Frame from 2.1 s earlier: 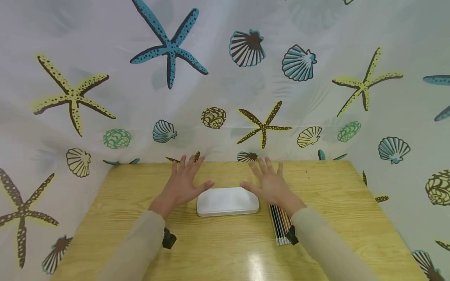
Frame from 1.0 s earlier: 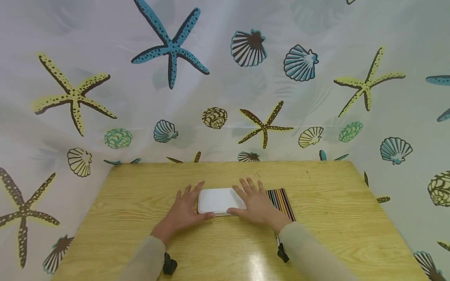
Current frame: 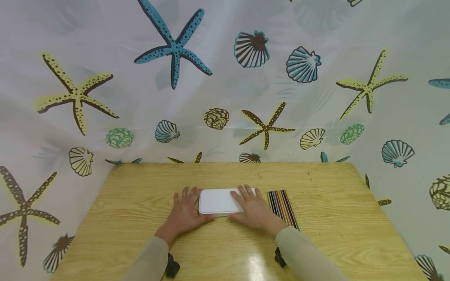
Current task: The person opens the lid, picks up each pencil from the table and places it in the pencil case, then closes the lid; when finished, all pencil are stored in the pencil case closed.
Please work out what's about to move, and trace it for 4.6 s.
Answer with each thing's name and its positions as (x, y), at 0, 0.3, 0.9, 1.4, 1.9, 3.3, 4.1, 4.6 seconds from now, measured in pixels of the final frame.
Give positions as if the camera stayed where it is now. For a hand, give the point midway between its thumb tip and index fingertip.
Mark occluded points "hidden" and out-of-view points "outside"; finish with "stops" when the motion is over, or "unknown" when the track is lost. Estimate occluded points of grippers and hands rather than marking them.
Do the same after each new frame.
right hand: (218, 196) (218, 196) (218, 196) (219, 191) (221, 180) (220, 160) (220, 161) (236, 160)

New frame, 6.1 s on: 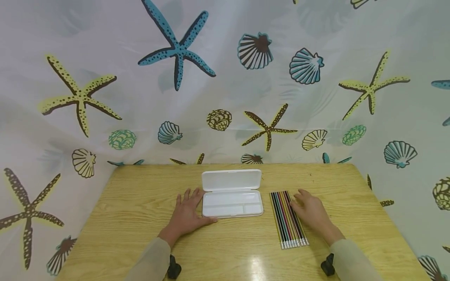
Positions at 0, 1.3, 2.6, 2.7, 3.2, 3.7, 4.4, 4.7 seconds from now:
yellow pencil: (298, 218) (299, 215) (298, 195) (297, 194) (285, 191) (268, 193) (246, 196) (241, 196)
right hand: (274, 192) (278, 195) (274, 185) (272, 184) (259, 184) (241, 186) (221, 190) (216, 190)

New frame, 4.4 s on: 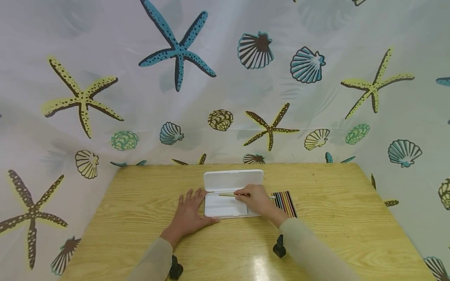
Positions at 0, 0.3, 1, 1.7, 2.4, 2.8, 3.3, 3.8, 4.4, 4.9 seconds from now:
yellow pencil: (247, 196) (242, 196) (236, 197) hidden hidden hidden hidden hidden hidden hidden
black pencil: (292, 205) (292, 205) (292, 205) (292, 205) (292, 205) (292, 205) (292, 205) (292, 205) (292, 205) (296, 219)
right hand: (223, 190) (218, 190) (212, 192) (216, 190) (240, 187) (258, 187) (272, 192) (278, 196) stops

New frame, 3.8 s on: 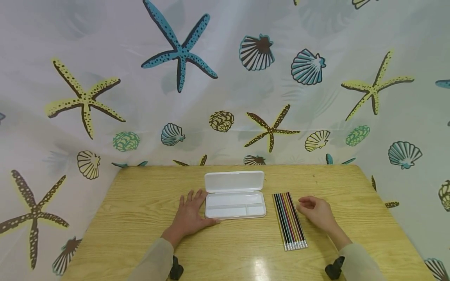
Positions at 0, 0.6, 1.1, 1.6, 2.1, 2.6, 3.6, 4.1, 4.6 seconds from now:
black pencil: (298, 220) (298, 220) (298, 218) (299, 217) (301, 214) (304, 214) (283, 199) (264, 196) (247, 195)
right hand: (279, 197) (278, 200) (278, 200) (278, 199) (279, 199) (281, 201) (259, 192) (242, 190) (226, 189)

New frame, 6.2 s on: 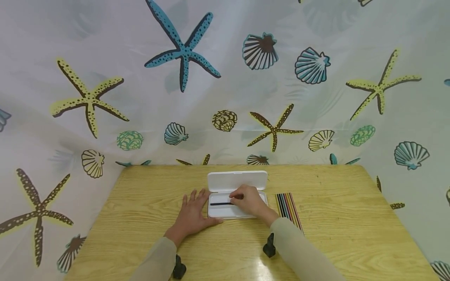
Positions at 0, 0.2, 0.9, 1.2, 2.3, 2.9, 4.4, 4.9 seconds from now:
red pencil: (297, 215) (297, 215) (297, 215) (297, 215) (297, 215) (302, 220) (298, 203) (280, 198)
right hand: (219, 193) (221, 192) (249, 188) (262, 190) (277, 200) (277, 200) (271, 191) (253, 190)

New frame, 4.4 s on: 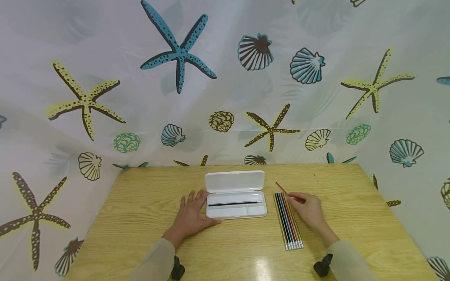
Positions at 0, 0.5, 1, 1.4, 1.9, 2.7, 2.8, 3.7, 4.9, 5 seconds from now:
red pencil: (294, 201) (276, 197) (260, 196) (249, 196) (238, 197) (234, 199) (234, 199) (232, 204) stops
right hand: (269, 190) (251, 190) (236, 190) (226, 191) (216, 193) (211, 194) (211, 194) (213, 195) (249, 183) (253, 183)

